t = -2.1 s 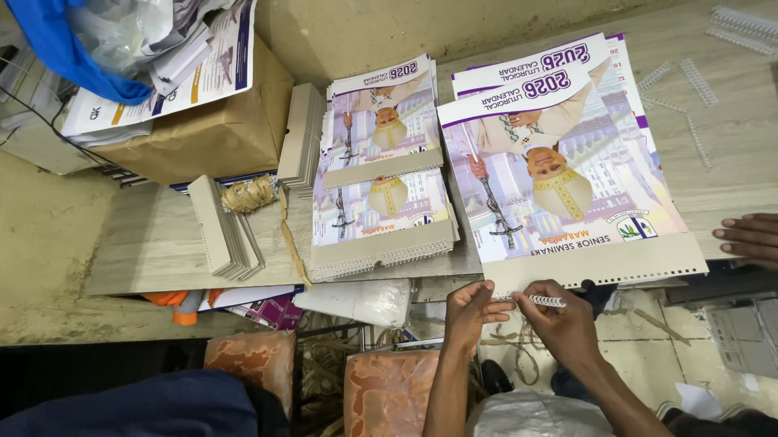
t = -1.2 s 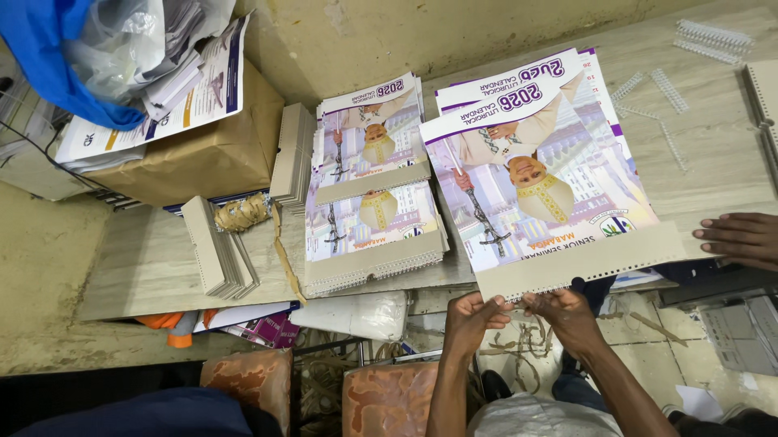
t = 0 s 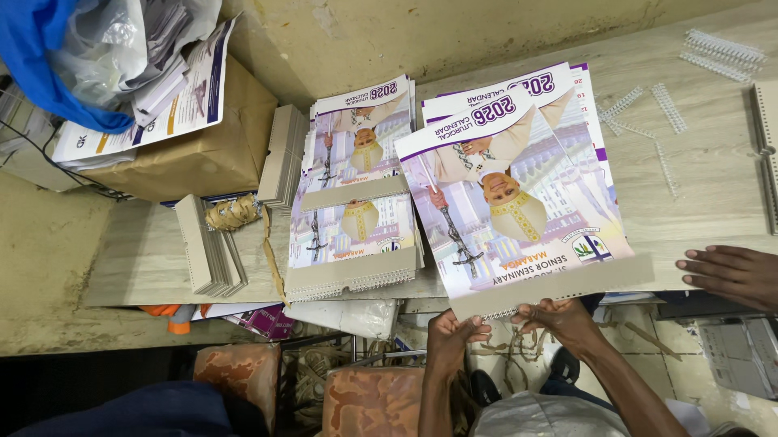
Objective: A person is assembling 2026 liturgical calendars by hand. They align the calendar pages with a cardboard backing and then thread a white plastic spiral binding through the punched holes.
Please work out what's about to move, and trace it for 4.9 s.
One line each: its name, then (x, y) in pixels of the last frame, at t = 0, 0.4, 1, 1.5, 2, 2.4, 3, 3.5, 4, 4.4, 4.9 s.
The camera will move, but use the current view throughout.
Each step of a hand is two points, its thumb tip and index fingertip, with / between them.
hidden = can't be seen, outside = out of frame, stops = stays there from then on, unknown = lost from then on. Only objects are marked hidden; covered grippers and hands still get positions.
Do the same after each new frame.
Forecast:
2026 liturgical calendar page set: (511, 204) (513, 204) (500, 209) (506, 208) (507, 209) (505, 209) (503, 208) (500, 207) (503, 219) (335, 133) (349, 150)
punched cardboard backing strip: (552, 286) (548, 280) (523, 294) (528, 292) (531, 293) (529, 292) (520, 290) (516, 290) (511, 303) (343, 197) (352, 195)
white spiral binding: (511, 312) (508, 310) (470, 321) (472, 319) (474, 320) (477, 317) (469, 314) (467, 313) (457, 317) (303, 214) (321, 207)
white spiral binding: (665, 168) (665, 168) (652, 170) (580, 304) (591, 313) (581, 298) (569, 303) (564, 300) (559, 327) (383, 208) (381, 195)
left hand: (482, 325)/(475, 325) (489, 320)/(482, 319) (487, 321)/(502, 331) (525, 310)/(540, 320) (527, 312)/(535, 324) (536, 314)/(539, 329) (532, 315)/(539, 319) (535, 306)/(541, 321) (437, 313)/(435, 335) (282, 212)/(277, 207) (305, 199)/(287, 206)
right hand: (523, 315)/(543, 324) (524, 296)/(528, 334) (643, 188)/(679, 207) (559, 317)/(557, 334) (544, 326)/(537, 331) (546, 318)/(573, 340) (597, 301)/(595, 305) (599, 290)/(594, 320) (570, 318)/(553, 360) (384, 203)/(393, 210) (379, 186)/(385, 195)

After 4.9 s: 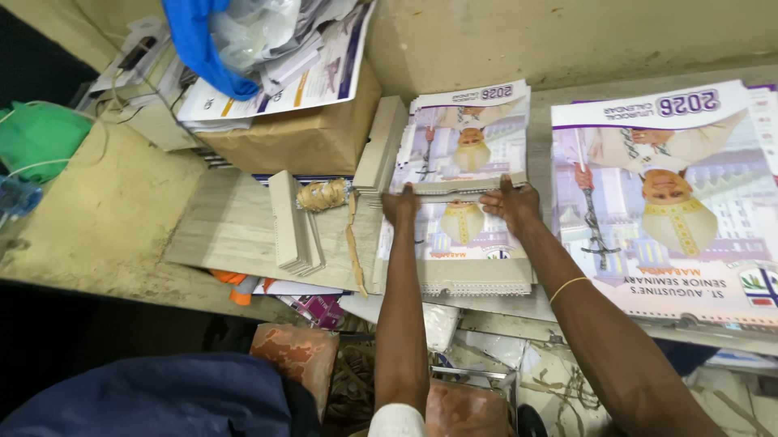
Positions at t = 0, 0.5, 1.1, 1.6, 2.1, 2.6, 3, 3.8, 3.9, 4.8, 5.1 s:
2026 liturgical calendar page set: (671, 204) (668, 195) (666, 189) (662, 184) (661, 180) (663, 183) (662, 181) (665, 184) (667, 183) (686, 229) (717, 189)
left hand: (416, 183)/(393, 188) (647, 317)/(653, 287) (626, 274)/(638, 265) (636, 312)/(641, 286) (609, 296)/(622, 304) (619, 275)/(619, 277) (619, 277)/(619, 278) (643, 304)/(632, 289) (642, 301)/(632, 291) (681, 372)/(683, 360) (636, 203)/(582, 187)
right hand: (502, 179)/(502, 189) (598, 396)/(578, 388) (716, 358)/(697, 345) (667, 314)/(666, 306) (667, 311)/(671, 300) (649, 318)/(650, 302) (655, 302)/(664, 309) (657, 294)/(663, 295) (659, 307)/(659, 303) outside/(775, 234) outside

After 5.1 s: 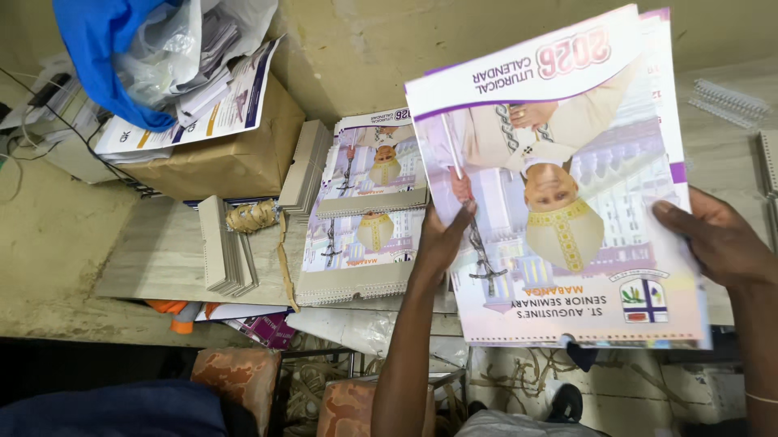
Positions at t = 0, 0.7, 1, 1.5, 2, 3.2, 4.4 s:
2026 liturgical calendar page set: (557, 194) (582, 127) (574, 148) (573, 145) (544, 198) (531, 227) (519, 234)
left hand: (473, 211)/(449, 199) (502, 146)/(486, 137) (493, 185)/(480, 181) (491, 206)/(492, 206) (481, 317)/(482, 328) (468, 330)/(473, 337) (446, 333)/(456, 332)
right hand: (660, 211)/(646, 199) (677, 134)/(684, 136) (649, 177)/(651, 188) (648, 187)/(645, 189) (614, 235)/(603, 228) unknown

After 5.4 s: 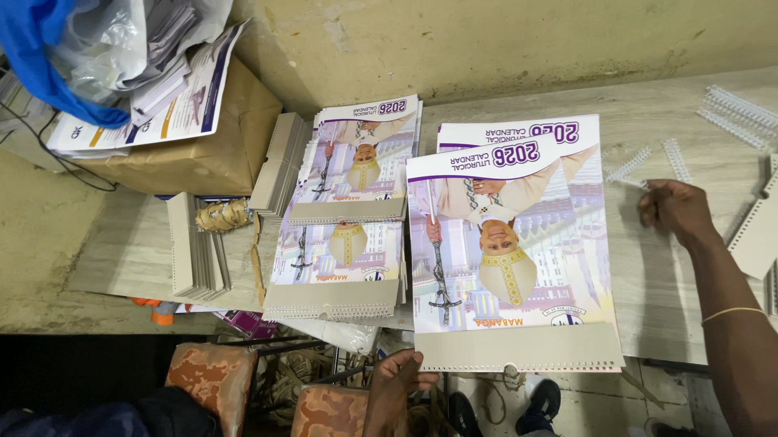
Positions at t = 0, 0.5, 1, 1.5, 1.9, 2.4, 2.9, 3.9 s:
white spiral binding: (632, 183) (632, 183) (632, 183) (632, 183) (619, 221) (489, 378) (424, 406) (440, 391)
white spiral binding: (630, 164) (624, 190) (632, 173) (626, 176) stops
left hand: (420, 360)/(426, 360) (421, 361)/(428, 358) (424, 358)/(429, 356) (427, 354)/(436, 354) (429, 355)/(435, 358) (434, 360)/(438, 359) (426, 364)/(437, 362) (434, 367)/(437, 361)
right hand: (643, 190)/(635, 208) (641, 186)/(630, 175) (646, 180)/(646, 180) (628, 186)/(651, 196) (618, 224)/(632, 236) (505, 374)/(505, 389) (446, 386)/(451, 399) (485, 370)/(482, 378)

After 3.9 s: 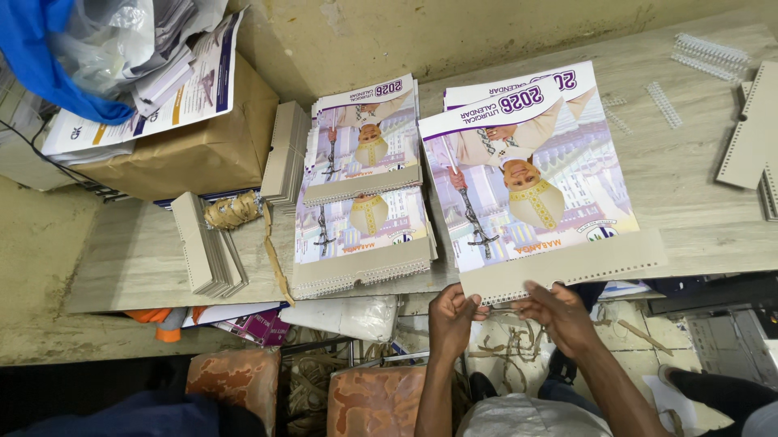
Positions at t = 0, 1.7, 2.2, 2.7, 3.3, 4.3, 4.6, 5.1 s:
punched cardboard backing strip: (563, 267) (556, 262) (556, 266) (555, 266) (554, 267) (538, 275) stops
white spiral binding: (508, 296) (540, 274) (536, 277) (526, 274) (520, 282) (500, 292) stops
white spiral binding: (617, 121) (617, 121) (612, 117) (687, 178) (608, 280) (582, 286) (580, 290) (586, 287)
left hand: (481, 303)/(482, 298) (487, 293)/(471, 296) (496, 292)/(487, 314) (518, 290)/(519, 298) (552, 283)/(562, 292) (562, 295)/(563, 294) (559, 295)/(563, 300) (560, 295)/(569, 301)

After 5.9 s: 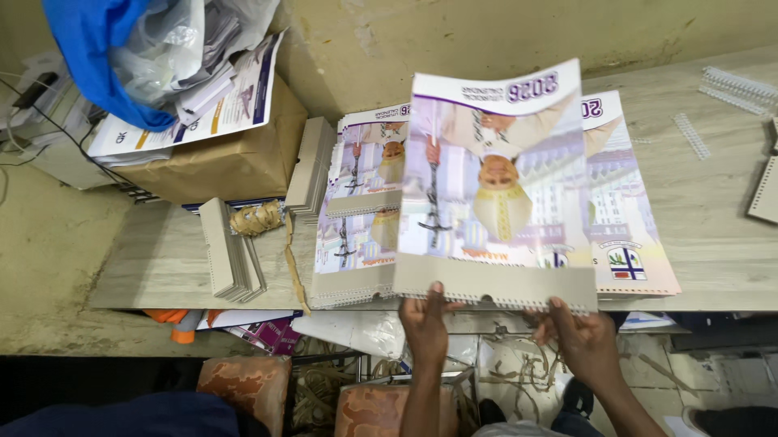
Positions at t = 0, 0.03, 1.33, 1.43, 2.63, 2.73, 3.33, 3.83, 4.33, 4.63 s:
2026 liturgical calendar page set: (496, 188) (481, 180) (386, 158) stops
2026 liturgical calendar page set: (614, 200) (614, 200) (555, 195) (553, 194) (559, 190) (557, 188) (559, 194) (600, 117) (628, 154) (607, 166)
punched cardboard backing strip: (495, 283) (479, 275) (380, 201) stops
white spiral binding: (440, 296) (423, 290) (350, 211) stops
white spiral binding: (543, 307) (526, 298) (412, 204) stops
left hand: (435, 289)/(429, 315) (419, 282)/(414, 305) (545, 292)/(547, 282) (548, 297)/(539, 286) (547, 295)/(555, 269) (545, 294)/(554, 266) (556, 294)/(539, 276) (513, 174)/(513, 184) (535, 213)/(528, 207) (517, 209)/(519, 211)
right hand: (556, 308)/(541, 349) (535, 298)/(526, 333) (503, 340)/(497, 347) (527, 345)/(514, 342) (581, 271)/(582, 264) (580, 264)/(580, 256) (636, 174)/(603, 199) (686, 157)/(679, 148) (672, 215)/(686, 254) (677, 208)/(691, 229)

